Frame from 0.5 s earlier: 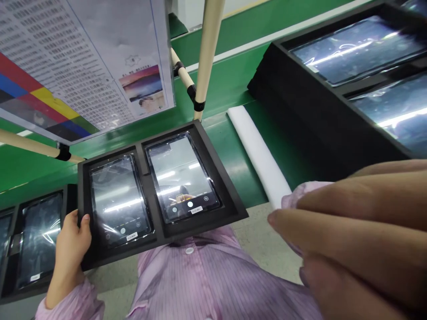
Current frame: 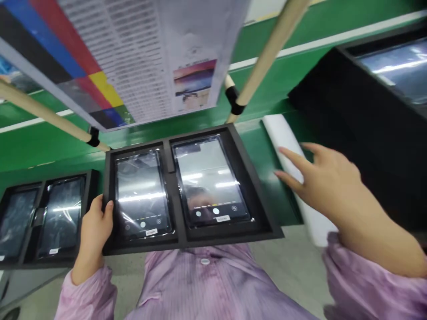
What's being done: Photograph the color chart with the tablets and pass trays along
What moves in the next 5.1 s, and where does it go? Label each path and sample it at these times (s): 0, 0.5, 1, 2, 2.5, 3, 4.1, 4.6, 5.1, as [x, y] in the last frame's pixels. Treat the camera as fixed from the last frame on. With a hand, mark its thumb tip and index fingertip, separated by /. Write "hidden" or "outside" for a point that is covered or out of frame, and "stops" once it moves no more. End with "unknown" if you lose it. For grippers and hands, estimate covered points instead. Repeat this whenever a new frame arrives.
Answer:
black tablet: [140, 194] [138, 194] [138, 194] [138, 194] [138, 194] [138, 194] [140, 201] [124, 216] [128, 179]
white foam strip: [297, 173] [261, 172] [223, 171] [234, 170] [313, 180] [331, 117] [288, 176] stops
left hand: [109, 201]/[103, 196] [127, 236]/[136, 223] [132, 237]/[138, 224] [183, 235]/[190, 223] [211, 232]/[218, 215] [146, 243]/[153, 230] [102, 224]/[105, 214] [79, 260]/[82, 221] [139, 239]/[68, 218]

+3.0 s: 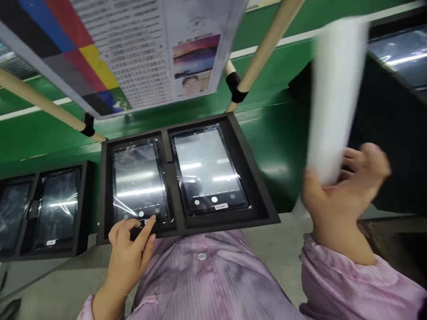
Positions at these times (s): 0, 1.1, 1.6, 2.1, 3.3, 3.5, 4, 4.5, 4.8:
black tablet: [138, 185] [139, 190] [123, 202] [127, 164] [128, 207] [138, 211] [127, 199] [137, 190] [137, 190]
black tablet: [208, 171] [208, 171] [208, 171] [208, 171] [208, 171] [208, 171] [208, 171] [210, 170] [215, 179]
white foam strip: [336, 102] [285, 164] stops
left hand: [146, 231]/[152, 219] [101, 213]/[103, 203] [78, 245]/[79, 209] [139, 225]/[65, 204] [93, 219]/[93, 193] [104, 219]/[104, 195] [92, 210]/[97, 191] [102, 194]/[97, 181] [125, 216]/[131, 193]
right hand: [302, 170]/[365, 143] [247, 177]/[265, 152] [186, 225]/[180, 177] [180, 190]/[159, 178] [182, 243]/[174, 130] [180, 221]/[188, 104] [227, 174]/[230, 170] [239, 175]/[234, 162] [234, 185]/[243, 144]

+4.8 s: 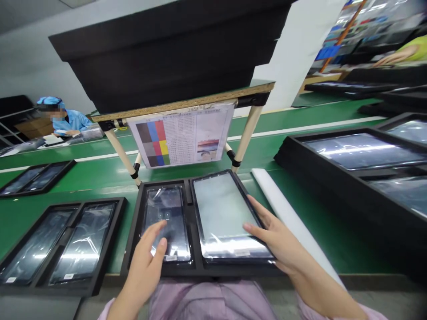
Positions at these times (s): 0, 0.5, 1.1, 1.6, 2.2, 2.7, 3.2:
black tablet: [228, 218] [183, 194] [176, 193] [177, 197] [205, 229] [227, 220] [221, 220]
left hand: [162, 236]/[163, 222] [179, 238]/[141, 211] [179, 232]/[136, 217] [162, 241]/[136, 220] [159, 234]/[153, 216] [200, 215]/[197, 207] [155, 227]/[162, 219]
right hand: [241, 217]/[245, 194] [227, 204]/[199, 196] [214, 198]/[191, 198] [220, 203]/[191, 199] [251, 212]/[240, 175] [244, 209]/[237, 192] [228, 217]/[218, 210]

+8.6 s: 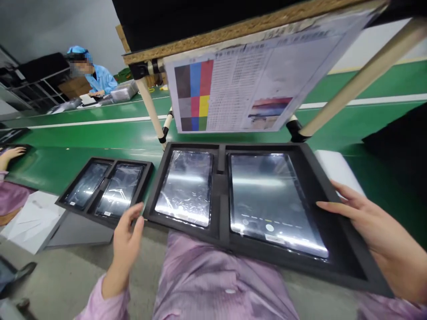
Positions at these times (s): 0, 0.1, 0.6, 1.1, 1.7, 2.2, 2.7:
white foam strip: [340, 176] [340, 176] [340, 176] [285, 197] [266, 187] [269, 187] [272, 187]
black foam tray: [223, 197] [223, 198] [225, 197] [224, 195] [217, 187] stops
black tablet: [274, 203] [273, 203] [268, 198] [265, 195] stops
left hand: [145, 219]/[145, 210] [145, 208]/[144, 199] [151, 210]/[145, 202] [154, 209]/[150, 197] [177, 220]/[182, 209] [148, 221]/[158, 216] [193, 218]/[201, 213]

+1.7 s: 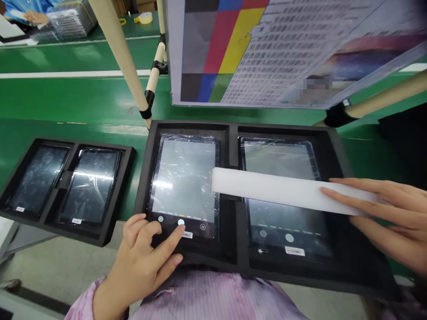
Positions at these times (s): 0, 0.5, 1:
left hand: [174, 245]/[182, 227] [131, 263]/[147, 247] [205, 263]/[217, 252]

